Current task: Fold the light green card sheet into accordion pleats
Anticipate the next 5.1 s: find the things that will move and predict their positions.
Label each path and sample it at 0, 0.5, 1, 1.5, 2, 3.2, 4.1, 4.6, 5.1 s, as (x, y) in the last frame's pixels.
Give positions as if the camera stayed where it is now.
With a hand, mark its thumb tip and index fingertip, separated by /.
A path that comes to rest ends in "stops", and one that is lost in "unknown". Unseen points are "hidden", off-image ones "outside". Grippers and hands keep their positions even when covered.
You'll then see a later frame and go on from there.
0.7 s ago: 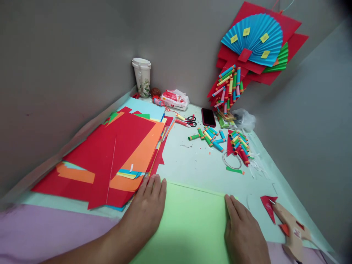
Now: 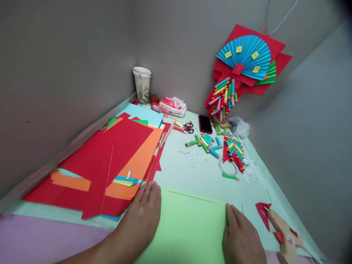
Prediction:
light green card sheet: (189, 235) (189, 232) (190, 236) (189, 238) (186, 239) (193, 194) (194, 191) (192, 189) (191, 189)
left hand: (150, 207)/(159, 189) (149, 207)/(158, 190) (151, 201)/(158, 188) (169, 187)/(166, 191) (166, 191)/(166, 191) (162, 224)/(169, 228) (179, 220)/(175, 225) (177, 216)/(173, 225) (176, 214)/(172, 224)
right hand: (233, 224)/(226, 204) (232, 222)/(225, 206) (228, 211)/(225, 207) (225, 201)/(223, 200) (224, 202)/(221, 200) (228, 237)/(221, 240) (219, 234)/(213, 234) (233, 234)/(229, 237) (238, 232)/(235, 237)

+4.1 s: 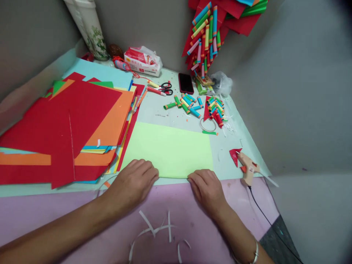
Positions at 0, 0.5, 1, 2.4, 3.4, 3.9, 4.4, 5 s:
left hand: (156, 175)/(154, 180) (156, 173)/(153, 181) (155, 172)/(152, 180) (158, 170)/(150, 177) (157, 171)/(146, 177) (151, 171)/(142, 178) (139, 171)/(134, 179) (133, 172)/(129, 182)
right hand: (193, 179)/(188, 180) (205, 176)/(202, 179) (209, 174)/(207, 178) (211, 173)/(212, 177) (211, 173)/(212, 173) (210, 174)/(212, 177) (211, 175)/(210, 178) (214, 183)/(203, 178)

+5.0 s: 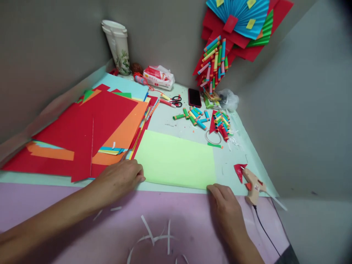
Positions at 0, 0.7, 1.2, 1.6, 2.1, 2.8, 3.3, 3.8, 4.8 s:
left hand: (141, 175)/(136, 184) (133, 182)/(132, 191) (131, 185)/(129, 193) (129, 186)/(127, 194) (127, 187)/(127, 195) (127, 188)/(125, 193) (130, 189)/(135, 194) (118, 210)/(136, 193) (134, 216)/(151, 188)
right hand: (217, 196)/(207, 189) (216, 206)/(205, 187) (215, 206)/(205, 188) stops

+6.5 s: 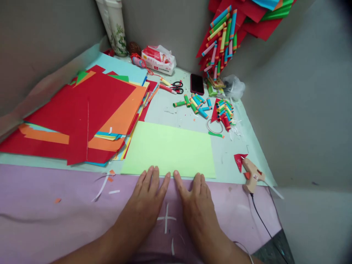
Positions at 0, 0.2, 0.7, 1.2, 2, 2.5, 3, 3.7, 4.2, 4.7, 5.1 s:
light green card sheet: (171, 150) (171, 149) (171, 149) (173, 150) (171, 151) (172, 156) (175, 184) (167, 167) (168, 167) (169, 168) (170, 170)
left hand: (156, 198)/(169, 176) (156, 197)/(170, 176) (149, 198)/(162, 176) (143, 193)/(145, 173) (143, 180)/(156, 176) (148, 179)/(159, 177) (160, 147)/(158, 150) (162, 134)/(163, 139) (157, 138)/(162, 139) (150, 140)/(155, 140) (148, 142)/(155, 141)
right hand: (192, 195)/(177, 173) (188, 195)/(175, 174) (197, 193)/(190, 174) (217, 195)/(210, 175) (203, 185)/(204, 177) (208, 185)/(201, 182) (227, 156)/(226, 161) (196, 142)/(192, 146) (197, 145)/(194, 148) (199, 148)/(193, 147) (201, 151)/(196, 149)

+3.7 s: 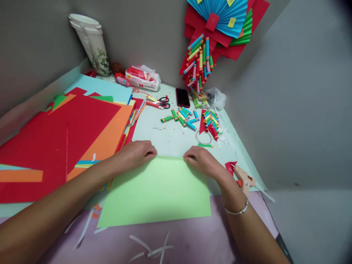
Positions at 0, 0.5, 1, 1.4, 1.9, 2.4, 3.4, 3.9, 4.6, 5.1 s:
left hand: (152, 154)/(154, 158) (147, 159)/(153, 159) (140, 162)/(146, 161) (138, 164)/(145, 162) (135, 164)/(141, 161) (133, 167)/(140, 162) (130, 168)/(144, 157) (132, 169)/(147, 157) (131, 172)/(146, 158) (139, 169)/(163, 158)
right hand: (188, 158)/(185, 161) (189, 160)/(187, 164) (192, 164)/(186, 163) (194, 166)/(189, 164) (195, 167)/(188, 163) (194, 168)/(189, 164) (194, 168)/(190, 164) (195, 168)/(190, 163) (196, 175)/(183, 160) (190, 173)/(171, 159)

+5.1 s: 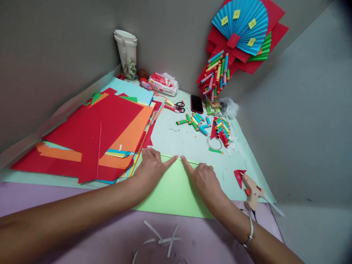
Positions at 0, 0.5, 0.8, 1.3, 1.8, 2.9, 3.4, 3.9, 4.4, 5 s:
left hand: (156, 162)/(176, 156) (156, 163)/(174, 156) (153, 162)/(167, 154) (150, 164)/(155, 152) (145, 164)/(153, 151) (164, 170)/(172, 159) (163, 168)/(171, 158) (159, 168)/(163, 155) (154, 168)/(156, 154) (161, 156)/(161, 157)
right hand: (200, 173)/(183, 158) (200, 173)/(184, 159) (205, 175)/(198, 162) (216, 177)/(212, 169) (217, 177)/(210, 176) (178, 170)/(173, 163) (200, 172)/(194, 162) (214, 177)/(209, 166) (214, 176)/(209, 167) (209, 164)/(206, 165)

